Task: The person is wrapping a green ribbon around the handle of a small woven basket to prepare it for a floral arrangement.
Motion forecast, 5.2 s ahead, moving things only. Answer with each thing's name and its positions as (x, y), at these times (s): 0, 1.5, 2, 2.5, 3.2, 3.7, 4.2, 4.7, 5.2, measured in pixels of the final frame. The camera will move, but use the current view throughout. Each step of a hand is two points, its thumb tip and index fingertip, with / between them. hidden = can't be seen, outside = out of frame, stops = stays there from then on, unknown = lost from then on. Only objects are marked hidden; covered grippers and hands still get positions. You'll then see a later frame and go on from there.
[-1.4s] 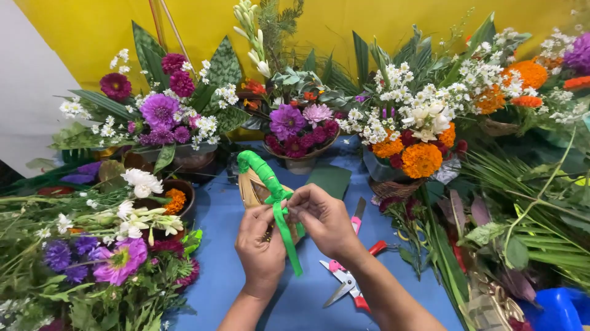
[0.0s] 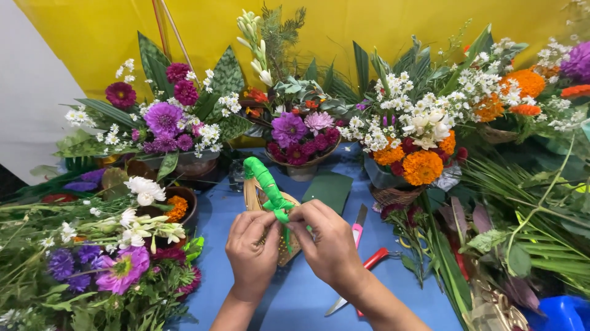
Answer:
right hand: (292, 221)/(291, 224) (301, 217)/(295, 214) (299, 211)/(303, 211) (296, 218)/(291, 215) (293, 214)/(290, 215) (293, 211)/(289, 215) (292, 213)/(289, 214) (296, 208)/(292, 211) (295, 210)/(294, 216)

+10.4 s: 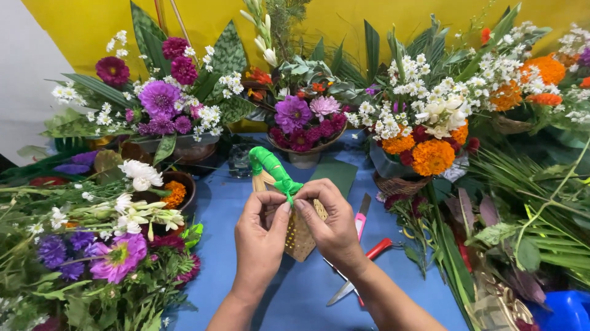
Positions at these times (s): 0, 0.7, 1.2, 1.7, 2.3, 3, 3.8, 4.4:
left hand: (288, 207)/(284, 203) (283, 203)/(283, 200) (298, 210)/(288, 198) (271, 198)/(278, 198) (275, 198)/(281, 210) (286, 207)/(281, 200) (286, 211)/(282, 218) (280, 207)/(281, 214)
right hand: (298, 202)/(296, 202) (300, 198)/(296, 198) (302, 195)/(295, 194) (299, 208)/(288, 195) (300, 203)/(294, 200) (326, 192)/(316, 191) (288, 219)/(300, 216) (315, 197)/(314, 198)

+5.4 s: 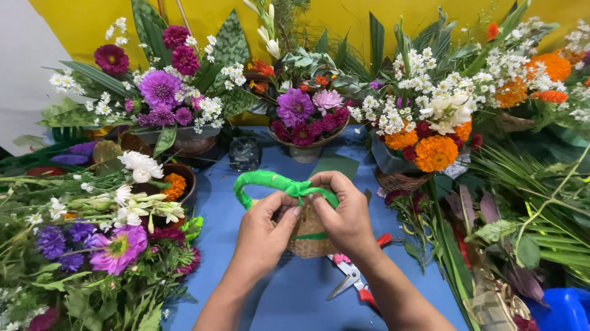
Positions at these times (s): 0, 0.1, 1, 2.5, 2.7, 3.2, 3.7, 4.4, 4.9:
green ribbon: (286, 185) (287, 187) (279, 185) (277, 182) (280, 185) (279, 185) (285, 190) (281, 194) (283, 206)
left hand: (296, 210)/(298, 212) (299, 212)/(300, 213) (284, 203)/(287, 208) (285, 205)/(285, 208) (277, 203)/(281, 205) (279, 205)/(279, 201) (287, 208)/(293, 206) (285, 206)/(289, 203) (281, 215)/(286, 195)
right hand: (313, 196)/(311, 186) (320, 198)/(312, 187) (310, 188)/(311, 195) (316, 185)/(317, 191) (312, 186)/(313, 191) (306, 193)/(305, 196) (310, 187)/(309, 196) (304, 195)/(296, 195) (293, 203)/(288, 200)

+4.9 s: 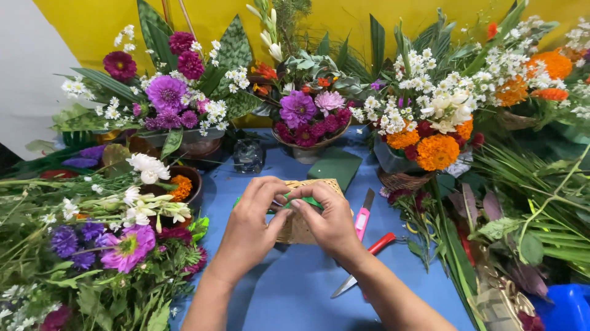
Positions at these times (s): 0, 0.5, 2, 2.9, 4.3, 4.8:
small woven basket: (301, 211) (306, 223) (305, 227) (304, 227) (310, 225) (314, 223)
left hand: (284, 213)/(288, 194) (278, 213)/(279, 203) stops

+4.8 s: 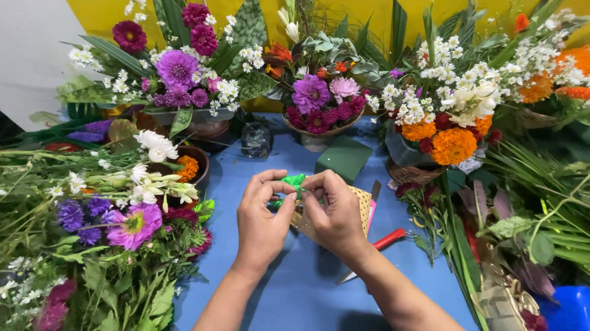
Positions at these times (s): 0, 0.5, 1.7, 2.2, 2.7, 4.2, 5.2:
left hand: (293, 195)/(292, 191) (291, 192)/(294, 188) (288, 195)/(291, 189) (291, 194)/(289, 192) (286, 191)/(286, 190) (281, 189)/(281, 192) (275, 189)/(277, 190)
right hand: (304, 191)/(302, 189) (308, 190)/(307, 188) (305, 190)/(303, 186) (299, 189)/(298, 187) (299, 192)/(298, 189) (307, 188)/(306, 184) (316, 177)/(315, 181)

